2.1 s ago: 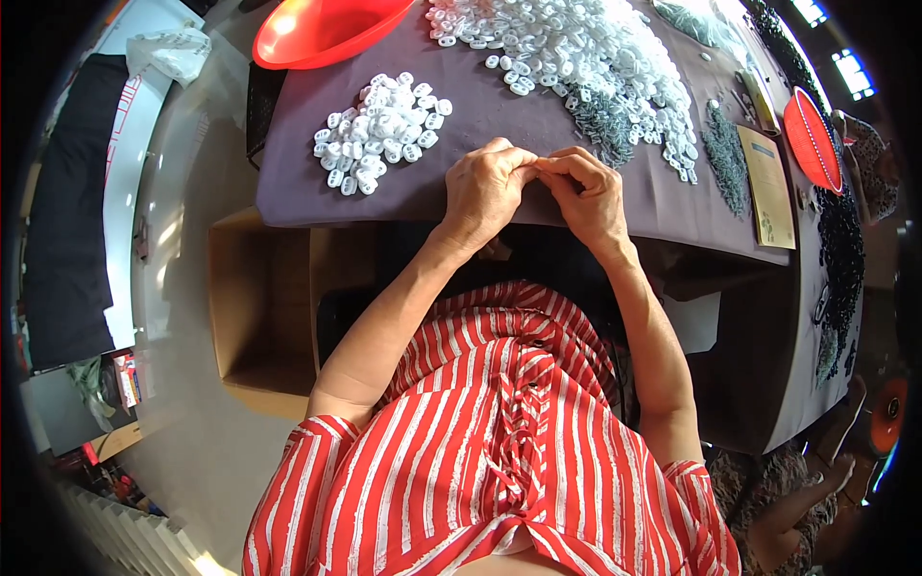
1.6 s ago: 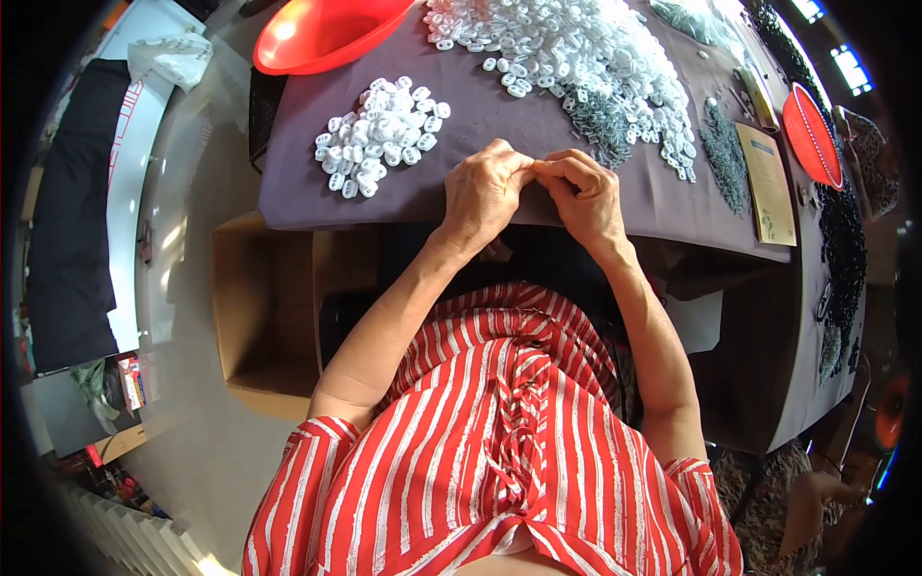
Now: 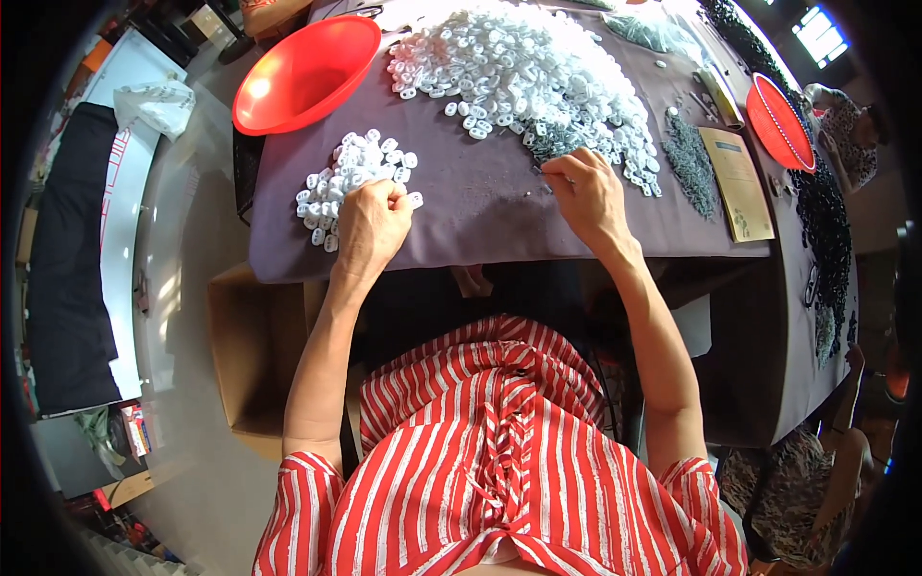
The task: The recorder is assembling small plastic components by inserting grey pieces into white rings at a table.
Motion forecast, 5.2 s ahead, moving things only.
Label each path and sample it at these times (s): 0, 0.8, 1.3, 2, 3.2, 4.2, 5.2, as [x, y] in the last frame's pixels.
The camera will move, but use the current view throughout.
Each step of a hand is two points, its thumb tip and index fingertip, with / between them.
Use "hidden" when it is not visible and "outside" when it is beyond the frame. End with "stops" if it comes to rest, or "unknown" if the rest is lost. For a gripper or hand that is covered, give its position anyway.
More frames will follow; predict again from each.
small white plastic insert: hidden hidden hidden [506, 172] [487, 193] [493, 192] [487, 201]
left hand: [406, 194]/[399, 201] [490, 108]/[492, 104] [511, 132]/[514, 130] [504, 166]/[507, 160] [483, 196]/[486, 192] [491, 194]/[496, 193] [487, 197]/[493, 195]
right hand: [552, 175]/[550, 172] [548, 174]/[544, 167] [555, 176]/[552, 166] [519, 166]/[519, 163] [503, 197]/[502, 187] [507, 197]/[505, 189] [502, 203]/[498, 189]

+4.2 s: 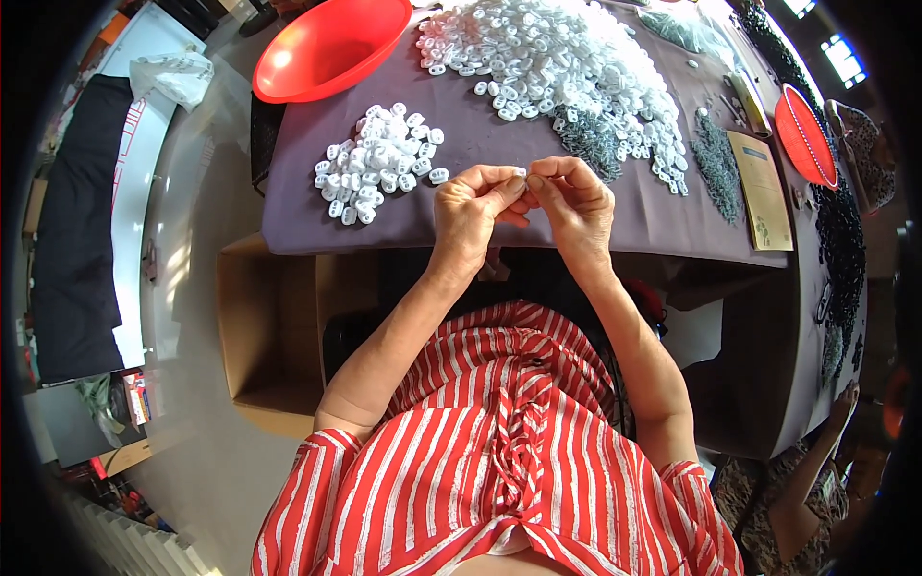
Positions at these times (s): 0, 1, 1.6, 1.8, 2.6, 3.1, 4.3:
small white plastic insert: [520, 173] [514, 182] [517, 186] [514, 181] [506, 178] [505, 182] [546, 174]
left hand: [518, 174]/[523, 175] [514, 177]/[520, 176] [515, 183]/[519, 185] [511, 178]/[513, 178] [497, 168]/[501, 173] [498, 173]/[501, 176] [539, 169]/[537, 168]
right hand: [534, 179]/[532, 171] [528, 184]/[525, 171] [526, 188]/[524, 174] [526, 186]/[527, 161] [535, 109]/[539, 109] [546, 97]/[538, 91] [569, 170]/[564, 159]

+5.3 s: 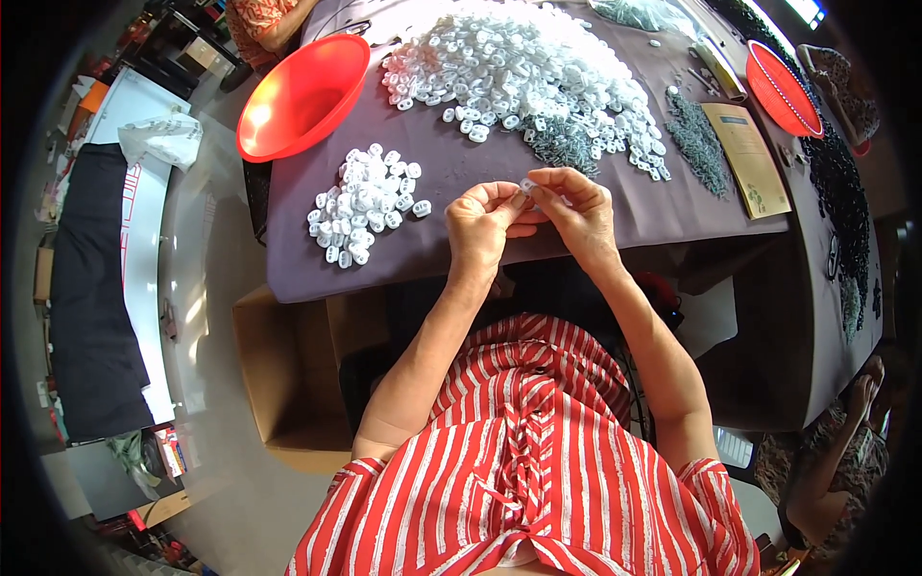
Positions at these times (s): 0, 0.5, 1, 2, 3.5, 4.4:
white oval plastic ring: [529, 186] [528, 184] [518, 204] stops
left hand: [521, 189]/[521, 190] [518, 185]/[521, 191] [513, 210]/[511, 201] stops
right hand: [536, 188]/[531, 176] [532, 192]/[527, 176] [535, 208]/[527, 195] [531, 207]/[525, 201] stops

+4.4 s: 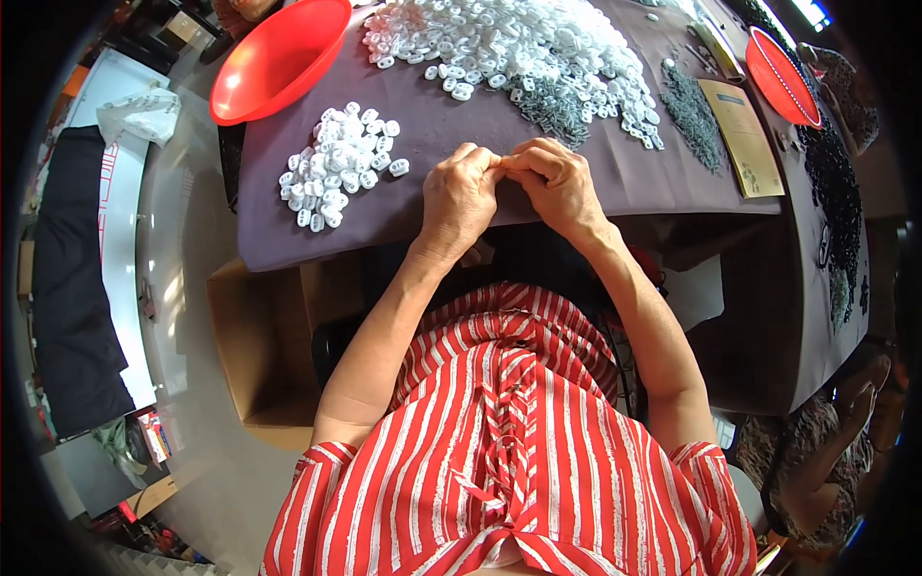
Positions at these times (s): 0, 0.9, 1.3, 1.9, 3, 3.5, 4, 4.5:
white oval plastic ring: [500, 166] [502, 162] [480, 163] [427, 168] hidden hidden hidden hidden
left hand: [497, 165]/[496, 163] [496, 156]/[498, 168] [473, 157]/[474, 169] [422, 163]/[425, 174] [434, 151]/[430, 151] [466, 88]/[461, 84] [498, 74]/[496, 61] [500, 69]/[495, 67]
right hand: [512, 170]/[510, 166] [508, 175]/[505, 158] [557, 140]/[555, 128] [549, 153]/[546, 151] [544, 148]/[545, 142] [543, 158]/[545, 152] [543, 165]/[541, 160] [544, 164]/[542, 159]

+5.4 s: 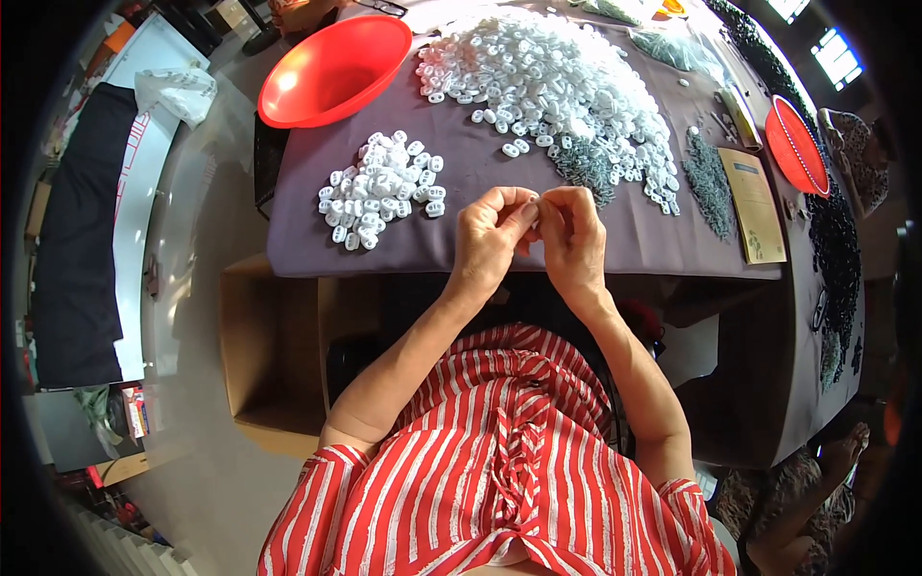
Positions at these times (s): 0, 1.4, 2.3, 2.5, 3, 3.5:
small white plastic insert: [534, 200] [520, 215] [504, 206] stops
white oval plastic ring: [510, 150] [510, 150] hidden hidden hidden [525, 190]
left hand: [533, 200]/[537, 204] [517, 211]/[523, 214] [497, 203]/[502, 202] [498, 203]/[503, 205] [496, 205]/[500, 203] [495, 202]/[498, 199]
right hand: [543, 207]/[548, 203] [532, 217]/[532, 202] [513, 143]/[516, 142] [512, 153]/[513, 149] [515, 175]/[514, 172] [536, 191]/[530, 186]

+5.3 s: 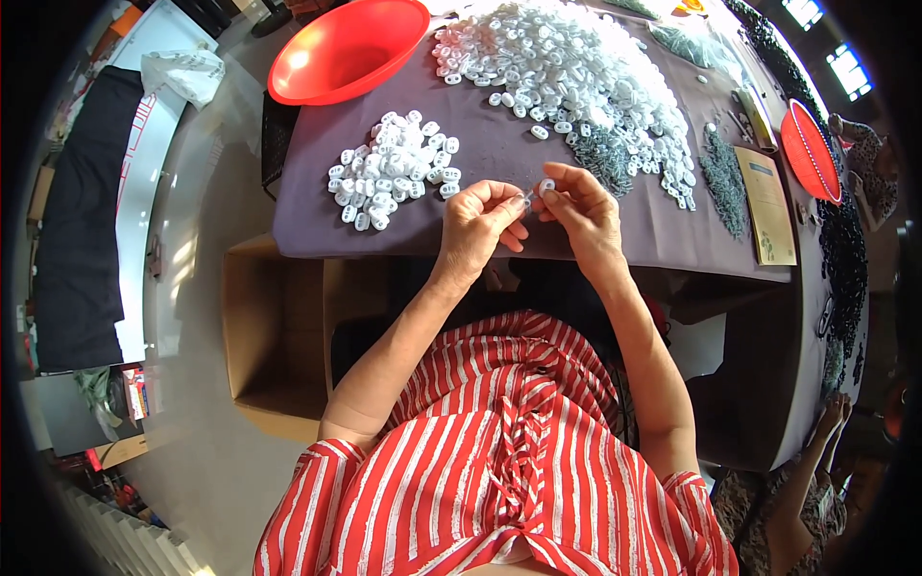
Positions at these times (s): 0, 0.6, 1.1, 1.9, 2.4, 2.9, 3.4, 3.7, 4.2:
left hand: [520, 198]/[523, 200] [525, 201]/[527, 204] [523, 204]/[526, 209] [527, 204]/[530, 206] [524, 196]/[528, 197] [544, 207]/[546, 198] stops
right hand: [547, 190]/[543, 166] [540, 195]/[537, 179] [541, 197]/[538, 182] [542, 196]/[540, 184] [535, 202]/[533, 189] [553, 212]/[550, 198] stops

